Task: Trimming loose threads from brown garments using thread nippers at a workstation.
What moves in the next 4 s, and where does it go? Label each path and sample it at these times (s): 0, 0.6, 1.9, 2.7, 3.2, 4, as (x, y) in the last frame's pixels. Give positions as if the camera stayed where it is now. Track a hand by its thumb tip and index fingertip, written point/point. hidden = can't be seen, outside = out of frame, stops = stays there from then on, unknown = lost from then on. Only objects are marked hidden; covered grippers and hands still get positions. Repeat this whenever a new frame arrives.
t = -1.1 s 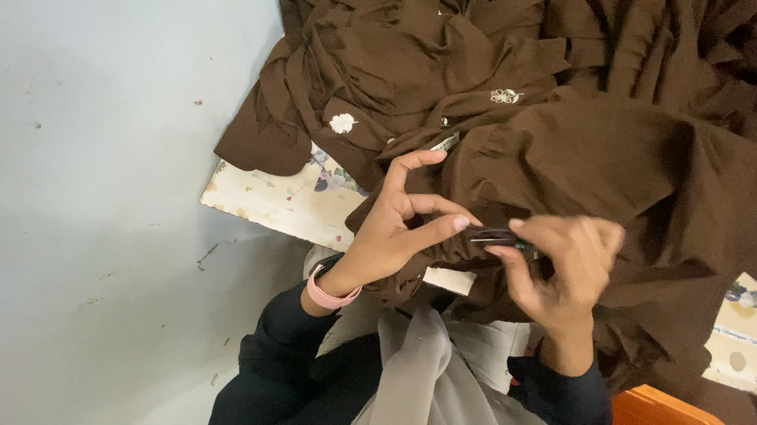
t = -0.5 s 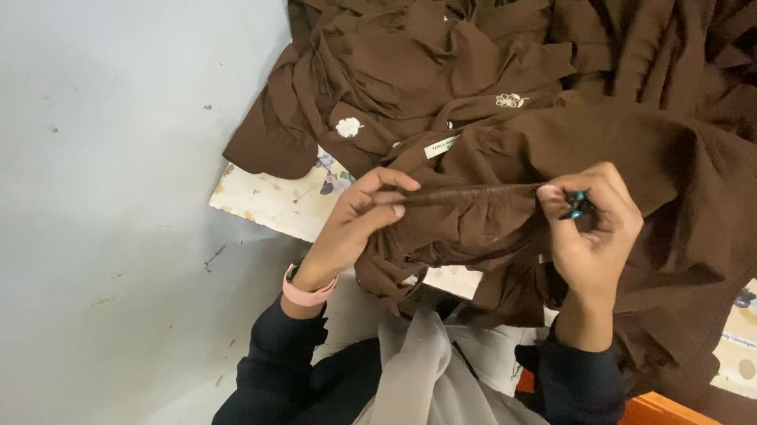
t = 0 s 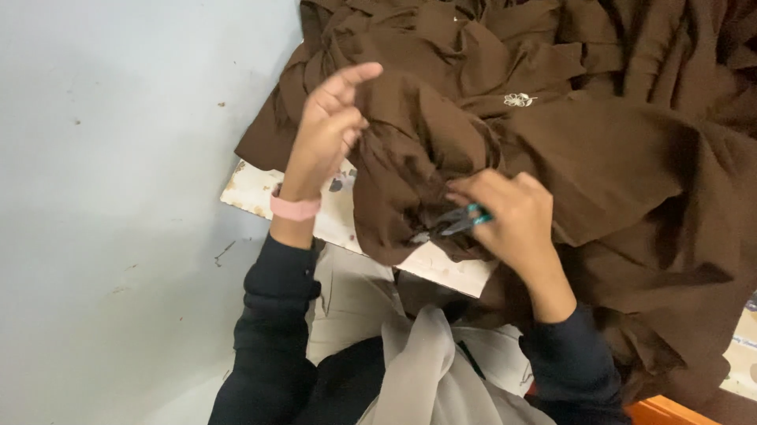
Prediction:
thread nippers with teal handle: (457, 221) (504, 219) (509, 229) (532, 276) (527, 347) (508, 269)
left hand: (363, 119)/(379, 72) (434, 222)/(430, 213) (463, 220)/(479, 215) (462, 256)/(452, 270) (461, 258)/(447, 275) (461, 269)/(460, 277)
right hand: (453, 190)/(455, 193) (460, 202)/(460, 208) (498, 227)/(508, 215) (496, 273)/(505, 247) (481, 360)/(495, 329) (498, 268)/(509, 261)

